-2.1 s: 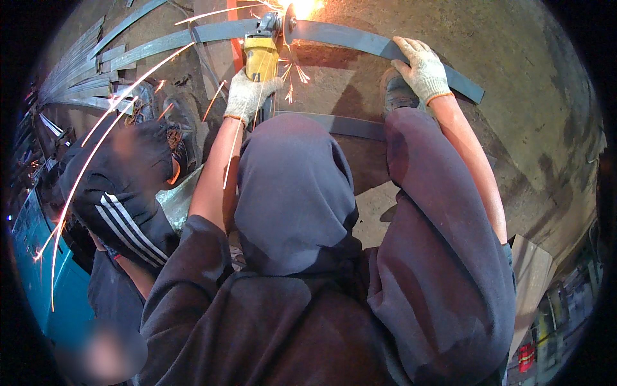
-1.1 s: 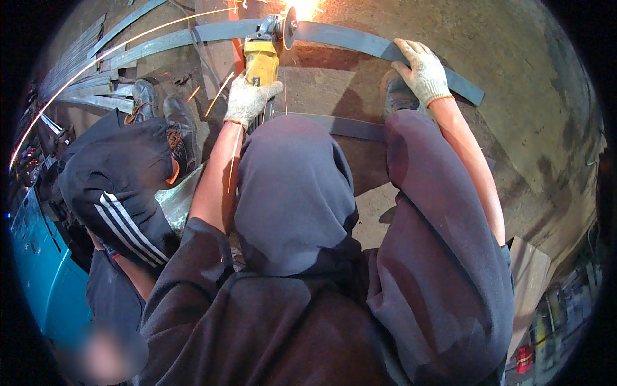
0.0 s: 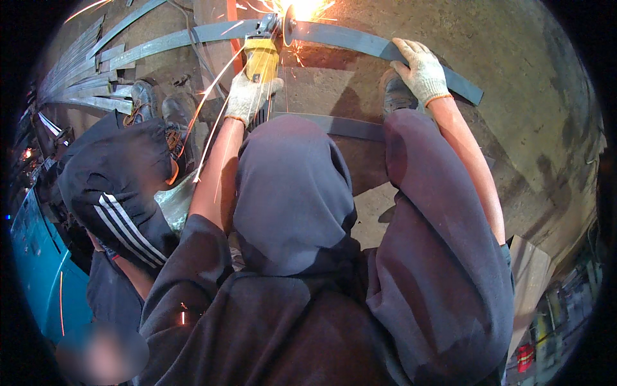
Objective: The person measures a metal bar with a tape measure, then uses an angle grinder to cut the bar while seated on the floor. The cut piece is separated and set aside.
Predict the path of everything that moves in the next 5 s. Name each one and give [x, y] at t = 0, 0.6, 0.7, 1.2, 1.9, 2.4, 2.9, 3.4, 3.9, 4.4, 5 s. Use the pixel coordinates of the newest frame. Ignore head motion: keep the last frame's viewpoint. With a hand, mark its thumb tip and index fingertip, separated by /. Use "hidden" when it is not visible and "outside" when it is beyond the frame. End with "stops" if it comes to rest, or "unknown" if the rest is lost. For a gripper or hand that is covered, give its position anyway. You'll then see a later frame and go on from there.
yellow angle grinder: [261, 58] [261, 61] [260, 59] [259, 59] [260, 59] [260, 60] [260, 61] [260, 61] [256, 61] [227, 60] [222, 71]
long flat metal bar: [222, 30] [223, 30] [223, 30] [221, 31] [221, 31] [220, 31] [222, 31] [221, 31] [220, 32] [269, 28] [256, 41]
left hand: [280, 82]/[269, 72] [278, 85]/[269, 73] [278, 83]/[268, 71] [276, 83]/[267, 73] [279, 82]/[267, 74] [278, 84]/[265, 73] [277, 83]/[268, 72] [278, 85]/[268, 75] [275, 85]/[263, 75] [252, 81]/[245, 70] [248, 90]/[239, 79]

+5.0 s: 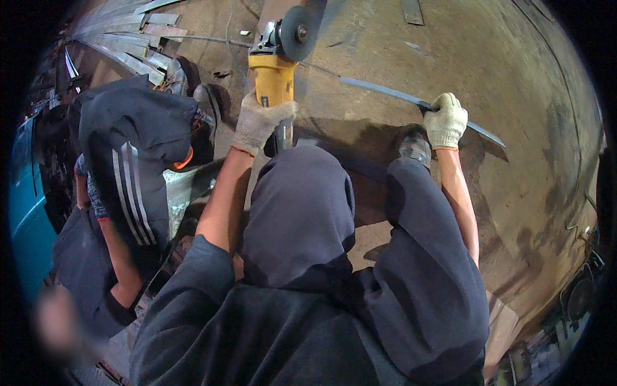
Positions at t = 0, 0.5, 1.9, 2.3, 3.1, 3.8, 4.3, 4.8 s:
yellow angle grinder: [274, 79] [277, 89] [297, 97] [297, 98] [298, 96] [298, 97] [302, 82] [310, 40]
long flat metal bar: [304, 64] [316, 74] [281, 67] [282, 69] [285, 68] [285, 67] [259, 47] [259, 47]
short cut metal strip: hidden hidden hidden hidden hidden hidden [433, 123] [471, 122]
left hand: [292, 105]/[285, 92] [294, 119]/[286, 108] [309, 128]/[296, 112] [309, 128]/[296, 112] [310, 125]/[298, 111] [311, 125]/[301, 111] [317, 112]/[308, 99] [325, 76]/[318, 54]
right hand: [428, 108]/[435, 103] [424, 113]/[425, 98] [408, 118]/[417, 101] [409, 121]/[419, 102] [409, 121]/[419, 101] [409, 121]/[418, 102] [423, 129]/[439, 117] [464, 141]/[479, 136]

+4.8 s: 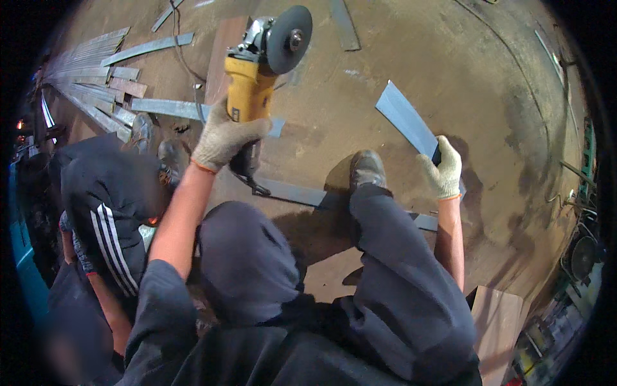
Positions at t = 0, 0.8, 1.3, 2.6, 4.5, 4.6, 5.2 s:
yellow angle grinder: [251, 92] [275, 73] [289, 72] [291, 73] [293, 76] [294, 78] [290, 76]
left hand: [267, 125]/[260, 103] [289, 113]/[277, 80] [297, 109]/[281, 79] stops
right hand: [415, 156]/[431, 147] [399, 146]/[429, 140] [401, 145]/[428, 138] [395, 145]/[424, 138] [397, 151]/[426, 152] [396, 152]/[426, 153] [398, 144]/[426, 149]

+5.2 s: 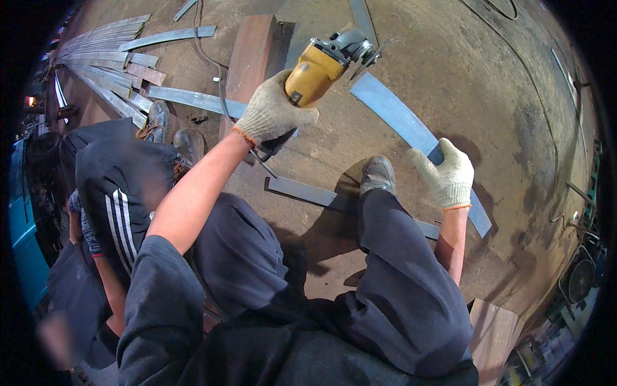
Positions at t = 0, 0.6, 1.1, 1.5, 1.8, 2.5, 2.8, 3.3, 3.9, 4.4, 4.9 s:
yellow angle grinder: [311, 78] [315, 79] [316, 81] [317, 82] [317, 82] [301, 61] [290, 46] [275, 38] [222, 48] [210, 67] [208, 68]
short cut metal strip: [428, 146] [429, 143] [430, 142] [430, 143] [429, 143] [433, 156] [433, 163] [482, 90] hidden hidden hidden
left hand: [315, 115]/[298, 79] [318, 115]/[301, 80] [318, 116]/[302, 81] [319, 118]/[304, 82] [320, 121]/[301, 79] [308, 97]/[298, 64] [293, 65]/[297, 53] [262, 45]/[292, 47] [229, 59]/[255, 52] [215, 88]/[245, 69] [216, 94]/[242, 72]
right hand: [410, 153]/[436, 160] [412, 149]/[437, 155] [414, 147]/[436, 155] [412, 149]/[434, 156] [412, 148]/[432, 154] [416, 160]/[435, 159] [412, 157]/[429, 156] [472, 92]/[484, 96] unknown

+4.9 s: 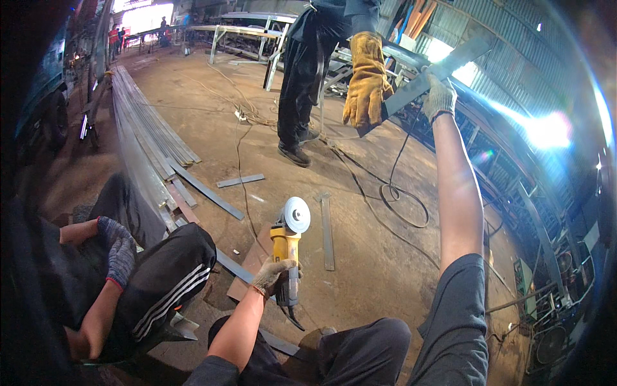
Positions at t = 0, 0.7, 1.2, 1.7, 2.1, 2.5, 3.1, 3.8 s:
yellow angle grinder: [286, 250] [286, 249] [308, 266] [313, 263] [332, 271] [323, 284] [265, 240] [248, 232]
left hand: [293, 262]/[295, 259] [298, 260]/[305, 261] [291, 271]/[321, 272] [300, 270]/[322, 275] [332, 297]/[327, 285] [323, 304]/[309, 293] [265, 258]/[254, 248] [246, 253]/[236, 243]
right hand: [428, 70]/[429, 67] [413, 122]/[414, 122] [323, 251]/[302, 264] [319, 269]/[311, 268] [326, 275]/[326, 265] [355, 306]/[358, 300] [382, 297]/[382, 287] [357, 379]/[374, 372]

